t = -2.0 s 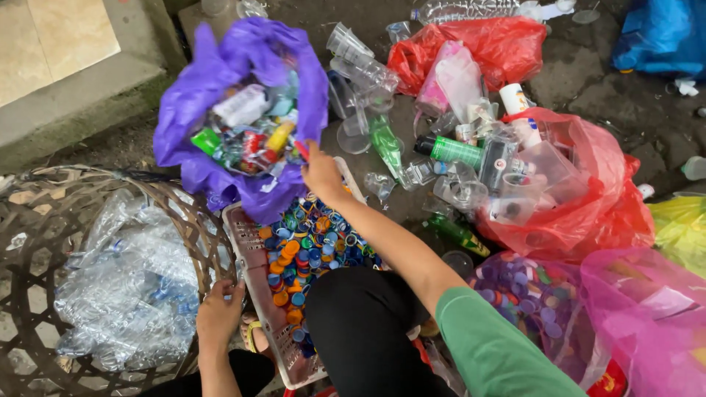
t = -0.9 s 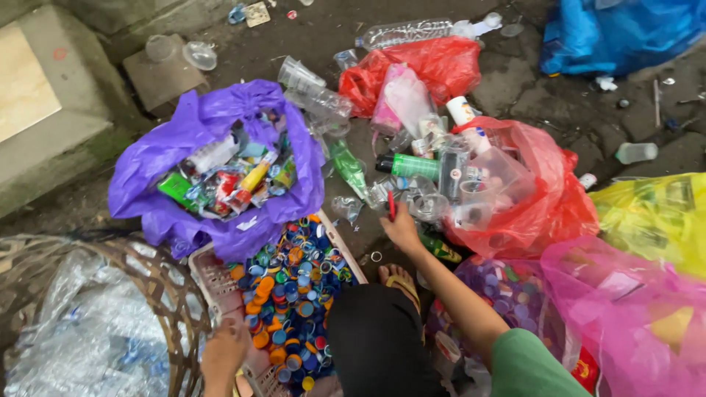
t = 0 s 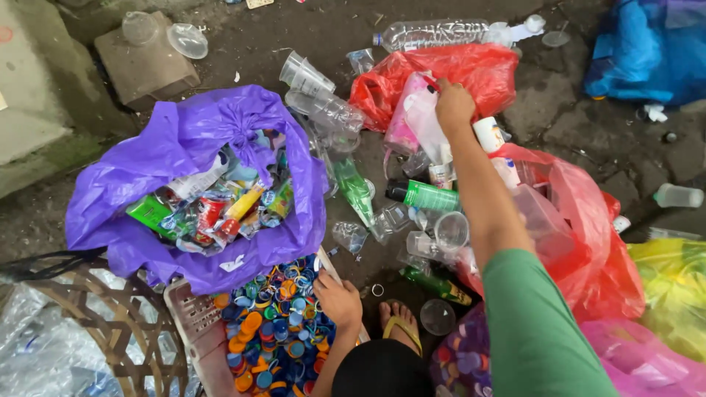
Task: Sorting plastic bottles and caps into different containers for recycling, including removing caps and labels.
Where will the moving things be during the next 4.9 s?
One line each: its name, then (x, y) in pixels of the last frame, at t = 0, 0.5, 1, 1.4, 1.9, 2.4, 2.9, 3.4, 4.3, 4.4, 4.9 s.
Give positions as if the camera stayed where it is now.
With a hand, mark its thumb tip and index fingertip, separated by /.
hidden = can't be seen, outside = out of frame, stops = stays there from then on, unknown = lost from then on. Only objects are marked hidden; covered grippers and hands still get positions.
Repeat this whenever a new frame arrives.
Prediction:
red utility knife: (431, 84) (453, 202) (443, 63) (430, 30) (430, 53) (419, 85) (400, 94) (372, 106) (446, 76) (413, 67) (406, 94)
large clear bottle with blue label: (435, 35) (435, 35) (435, 35) (435, 35) (424, 38) (451, 56) (377, 34) (377, 34) (377, 34) (377, 34) (432, 63)
small red plastic bag: (441, 79) (441, 79) (434, 79) (431, 80) (431, 80) (454, 103) (444, 123) (391, 139) (454, 147) stops
translucent plastic wrapper: (428, 116) (459, 145) (443, 131) (443, 131) (443, 131) hidden hidden hidden hidden hidden hidden
left hand: (343, 283)/(323, 270) (346, 284)/(324, 269) (347, 288)/(325, 273) (350, 295)/(325, 280) (349, 302)/(324, 286) (351, 306)/(324, 291) (353, 307)/(328, 291) (354, 303)/(329, 287) stops
right hand: (444, 93)/(441, 84) (470, 203)/(463, 202) (446, 69)/(448, 60) (438, 45)/(433, 36) (445, 55)/(445, 53) (434, 93)/(434, 90) (424, 193)/(423, 190) (372, 120)/(378, 123) (432, 88)/(437, 85) (406, 83)/(408, 79) (403, 109)/(405, 92)

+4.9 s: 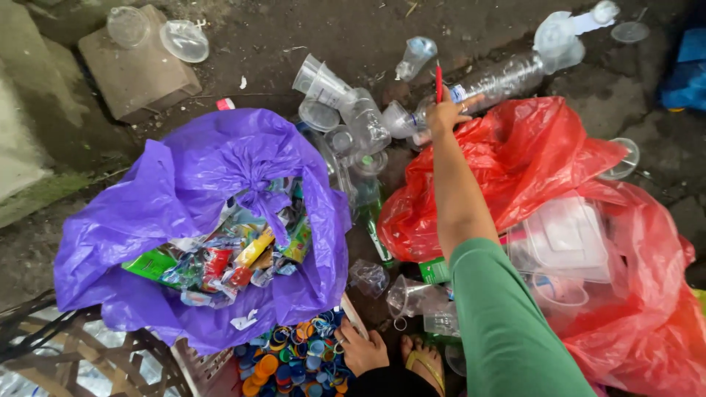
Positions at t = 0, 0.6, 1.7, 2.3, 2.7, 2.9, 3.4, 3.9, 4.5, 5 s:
red utility knife: (439, 85) (461, 99) (415, 109) (485, 110) (490, 93) (482, 77) (476, 93) (437, 242) (422, 201) (425, 231)
large clear bottle with blue label: (491, 87) (494, 107) (470, 74) (499, 64) (516, 66) (513, 54) (529, 59) (418, 283) (430, 363) (394, 305)
left hand: (371, 333)/(343, 318) (373, 330)/(347, 316) (381, 327)/(354, 312) (379, 329)/(353, 313) (377, 332)/(350, 316) (375, 331)/(348, 316) (376, 334)/(348, 318) (373, 337)/(347, 321) (381, 339)/(360, 318) outside
right hand: (435, 103)/(438, 82) (449, 118)/(459, 109) (428, 115)/(427, 113) (473, 124)/(494, 118) (497, 101)/(522, 84) (473, 90)/(481, 69) (470, 109)/(517, 90) (427, 260)/(424, 242) (388, 214)/(423, 196) (373, 196)/(416, 196)

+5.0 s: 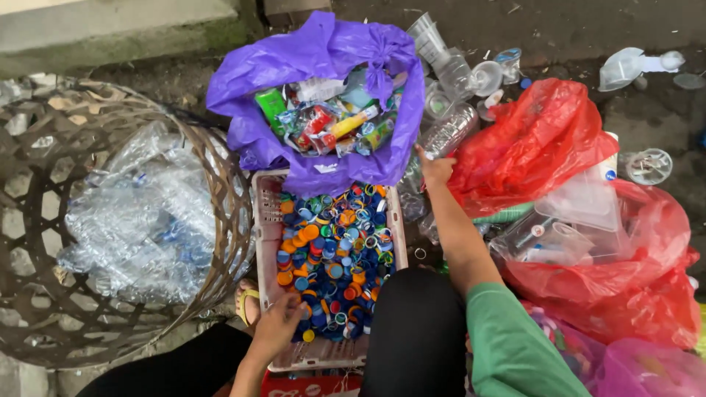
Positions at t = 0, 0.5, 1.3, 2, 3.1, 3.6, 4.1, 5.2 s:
red utility knife: (460, 151) (467, 146) (366, 270) (340, 240) (335, 224) (283, 295) (293, 278) (292, 264)
large clear bottle with blue label: (441, 141) (430, 140) (300, 292) (317, 266) (286, 263) (281, 263) (286, 261) (293, 261)
left hand: (302, 309)/(297, 300) (306, 272)/(304, 259) (298, 298)/(300, 242) (338, 286)/(310, 232) (293, 277)/(280, 246) (286, 275)/(275, 244) (302, 276)/(281, 239) (303, 273)/(280, 241)
right hand: (416, 146)/(448, 163) (438, 160)/(451, 148) (352, 291)/(333, 239) (297, 266)/(326, 225) (315, 238)/(333, 205) (287, 300)/(269, 262) (299, 288)/(276, 255) (301, 271)/(280, 245)

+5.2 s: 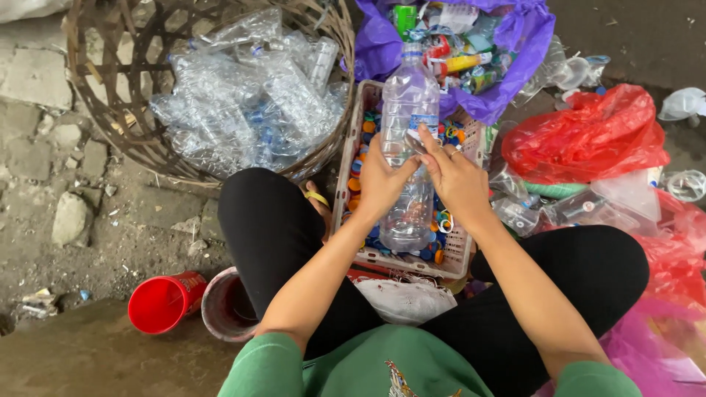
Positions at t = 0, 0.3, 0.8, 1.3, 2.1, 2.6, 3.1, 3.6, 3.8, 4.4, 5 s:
red utility knife: (420, 148) (432, 134) (445, 158) (433, 164) (432, 165) (427, 154) (418, 151) (420, 152) (420, 151) (416, 140) (461, 123)
left hand: (424, 160)/(395, 136) (425, 160)/(395, 144) (421, 151)/(393, 132) (416, 150)/(389, 130) stops
right hand: (425, 157)/(419, 127) (436, 146)/(433, 115) (444, 155)/(446, 121) (426, 165)/(422, 128) (424, 170)/(420, 135) (433, 163)/(420, 132) (426, 161)/(412, 132) (427, 165)/(417, 135) (427, 163)/(419, 132) (421, 152)/(418, 120) (461, 132)/(474, 111)

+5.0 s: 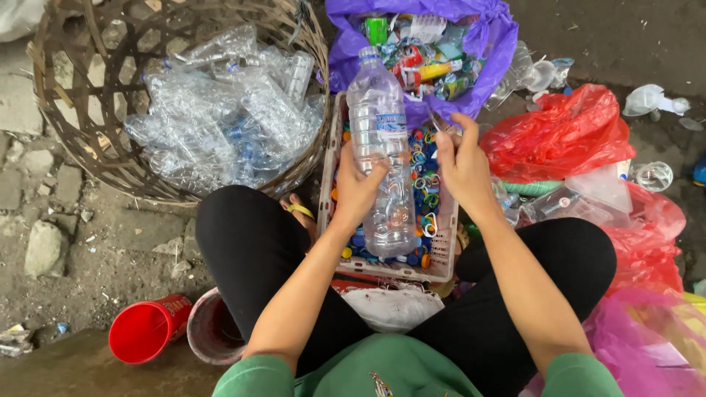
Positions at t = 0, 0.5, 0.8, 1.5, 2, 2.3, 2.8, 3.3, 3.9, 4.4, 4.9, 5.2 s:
red utility knife: (441, 129) (416, 174) (408, 169) (416, 178) (419, 169) (415, 165) (421, 170) (418, 171) (407, 163) (438, 134) (464, 137) (447, 169)
large clear bottle with blue label: (382, 157) (382, 158) (372, 152) (367, 169) (373, 172) (373, 174) (371, 171) (371, 171) (373, 170) (382, 175) (390, 167) (376, 97)
left hand: (395, 162)/(367, 139) (400, 176)/(376, 143) (400, 174)/(376, 131) (389, 188)/(372, 145) (390, 185)/(376, 150) (388, 176)/(373, 149) (383, 179)/(370, 152) (391, 182)/(375, 153) (387, 174)/(370, 149) (392, 187)/(381, 164) (396, 189)/(373, 134) (394, 169)/(358, 149)
right hand: (441, 138)/(453, 117) (409, 177)/(406, 138) (403, 177)/(400, 137) (407, 182)/(421, 130) (408, 176)/(424, 144) (406, 169)/(423, 142) (410, 176)/(427, 155) (406, 175)/(424, 159) (392, 166)/(415, 153) (426, 131)/(435, 130) (436, 119)/(449, 125) (489, 120)/(465, 132)

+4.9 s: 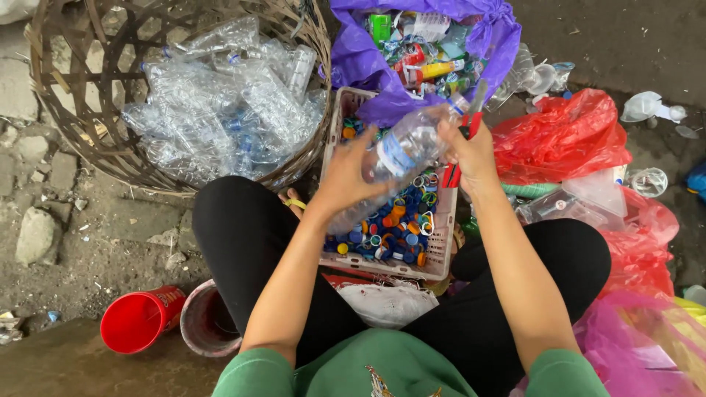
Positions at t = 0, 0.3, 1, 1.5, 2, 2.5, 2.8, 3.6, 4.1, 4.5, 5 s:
red utility knife: (468, 135) (449, 166) (408, 169) (398, 169) (396, 168) (398, 164) (395, 162) (388, 159) stops
large clear bottle with blue label: (392, 163) (380, 92) (352, 94) (358, 96) (354, 95) (358, 96) (354, 96) (344, 90) (334, 90) stops
left hand: (398, 185)/(375, 129) (396, 165)/(359, 144) (368, 139)/(330, 111) (368, 143)/(335, 111) (368, 142)/(334, 113) (370, 142)/(336, 112) (370, 139)/(329, 115) (364, 144)/(327, 115) (354, 133)/(314, 120) (368, 136)/(318, 122) (371, 133)/(321, 122)
right hand: (439, 115)/(452, 122) (493, 118)/(468, 130) (406, 171)/(405, 132) (403, 176)/(388, 138) (401, 175)/(387, 138) (406, 168)/(391, 138) (406, 174)/(390, 139) (389, 163)/(379, 128) (398, 157)/(387, 128) (396, 170)/(380, 142) (393, 165)/(380, 142)

